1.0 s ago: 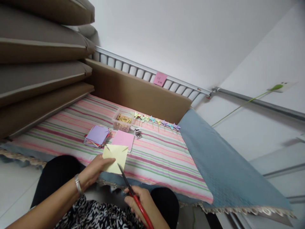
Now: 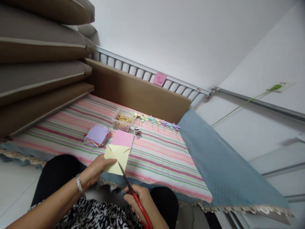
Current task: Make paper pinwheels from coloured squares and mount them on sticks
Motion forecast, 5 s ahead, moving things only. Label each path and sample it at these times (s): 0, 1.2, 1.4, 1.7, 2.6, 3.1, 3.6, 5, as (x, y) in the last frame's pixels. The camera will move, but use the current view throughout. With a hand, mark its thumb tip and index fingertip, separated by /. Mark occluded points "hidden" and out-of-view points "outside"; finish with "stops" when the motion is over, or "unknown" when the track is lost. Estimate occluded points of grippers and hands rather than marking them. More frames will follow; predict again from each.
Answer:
yellow paper square: (117, 159) (122, 176) (125, 166) (124, 162) (116, 159) (117, 160) (117, 159) (122, 177)
red-handled scissors: (132, 193) (138, 172) (142, 167) (138, 170) (135, 195) (133, 192) (133, 193) (149, 179)
left hand: (118, 160)/(121, 157) (123, 172)/(126, 171) (121, 158)/(125, 158) (127, 163)/(129, 158) (118, 159)/(120, 157) (119, 161)/(120, 159) (119, 160)/(120, 158) (122, 176)/(125, 175)
right hand: (125, 196)/(124, 192) (132, 174)/(132, 162) (134, 168)/(136, 158) (131, 168)/(134, 159) (126, 197)/(124, 197) (125, 195)/(124, 195) (125, 194)/(124, 194) (140, 180)/(141, 167)

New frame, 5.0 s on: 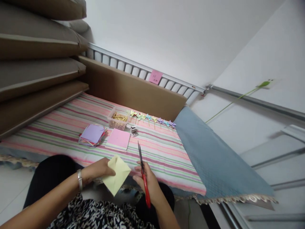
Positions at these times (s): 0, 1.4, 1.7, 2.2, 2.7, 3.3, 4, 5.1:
yellow paper square: (117, 175) (112, 157) (112, 158) (113, 158) (113, 158) (109, 157) (121, 164) (112, 158)
red-handled scissors: (144, 175) (130, 191) (129, 192) (130, 191) (130, 192) (137, 198) (139, 162) (134, 182)
left hand: (116, 174)/(120, 172) (114, 157)/(114, 156) (113, 158)/(115, 157) (114, 160)/(116, 157) (114, 160)/(115, 158) (111, 158)/(113, 154) (118, 164)/(121, 164) (114, 159)/(115, 157)
right hand: (135, 177)/(136, 164) (122, 193)/(121, 188) (121, 195)/(120, 190) (121, 194)/(120, 191) (120, 196)/(120, 192) (137, 205)/(130, 196) (132, 163)/(134, 154) unknown

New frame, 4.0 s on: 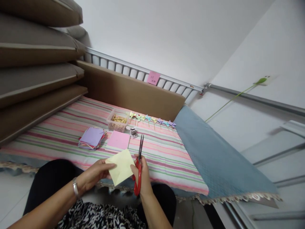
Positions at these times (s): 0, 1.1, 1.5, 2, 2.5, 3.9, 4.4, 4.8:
yellow paper square: (121, 167) (112, 161) (113, 162) (113, 162) (113, 162) (104, 158) (112, 170) (117, 170)
red-handled scissors: (139, 164) (134, 185) (132, 194) (132, 194) (132, 194) (141, 154) (145, 157) (145, 157)
left hand: (118, 166)/(121, 166) (113, 161)/(114, 160) (114, 163)/(117, 159) (114, 163)/(116, 160) (114, 162)/(116, 160) (104, 158)/(105, 158) (113, 167)/(114, 166) (117, 166)/(120, 165)

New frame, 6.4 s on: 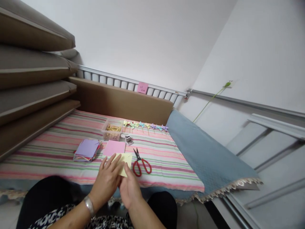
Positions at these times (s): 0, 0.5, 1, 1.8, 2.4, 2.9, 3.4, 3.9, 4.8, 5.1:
yellow paper square: (123, 163) (115, 161) (115, 162) (114, 158) (123, 151) (112, 160) (114, 163) (116, 166) (114, 167) (116, 169)
left hand: (118, 172)/(127, 163) (104, 160)/(112, 160) (110, 162)/(116, 160) (118, 159)/(117, 153) (119, 162)/(119, 158) (115, 162)/(116, 159) (115, 163)/(116, 159) (118, 164)/(119, 166) (117, 167)/(117, 164) (118, 168)/(120, 165)
right hand: (126, 163)/(121, 159) (122, 159)/(121, 159) (121, 161)/(120, 162) (127, 163)/(127, 157) (128, 160)/(126, 162) (115, 172)/(113, 171) (115, 173)/(115, 175) (119, 169)/(118, 171) (119, 169)/(118, 167) (119, 170)/(123, 154)

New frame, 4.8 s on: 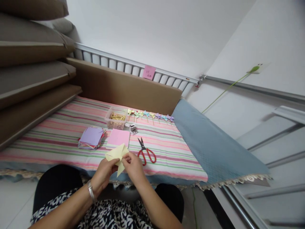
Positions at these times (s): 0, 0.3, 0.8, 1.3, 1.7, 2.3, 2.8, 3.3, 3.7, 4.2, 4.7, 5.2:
yellow paper square: (119, 158) (121, 160) (123, 161) (118, 158) (120, 161) (121, 160) (122, 162) (122, 163) (122, 163) (125, 168) (126, 175) (129, 165)
left hand: (122, 158)/(122, 155) (123, 160)/(125, 156) (124, 162)/(126, 160) (120, 158)/(121, 157) (122, 160)/(122, 160) (122, 160)/(122, 160) (125, 166)/(126, 165) (125, 168)/(127, 166) (125, 169)/(125, 168) (122, 174)/(124, 173) (124, 177)/(126, 177) (126, 164)/(128, 161)
right hand: (124, 159)/(123, 157) (124, 161)/(128, 145) (124, 161)/(128, 147) (132, 175)/(126, 163) (130, 172)/(125, 171) (130, 174)/(125, 171) (126, 168)/(125, 168) (125, 168)/(124, 168) (126, 168)/(124, 167) (126, 170)/(128, 152) (124, 176)/(122, 157) (129, 162)/(131, 152)

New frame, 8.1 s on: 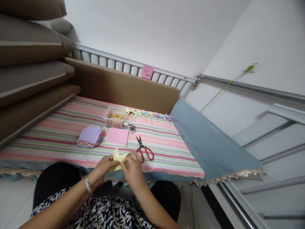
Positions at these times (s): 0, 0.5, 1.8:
yellow paper square: (119, 160) (124, 168) (124, 160)
left hand: (123, 162)/(123, 162) (124, 171)/(123, 170) (126, 158)/(127, 159)
right hand: (124, 163)/(123, 162) (127, 168)/(123, 150) (126, 158)/(133, 144)

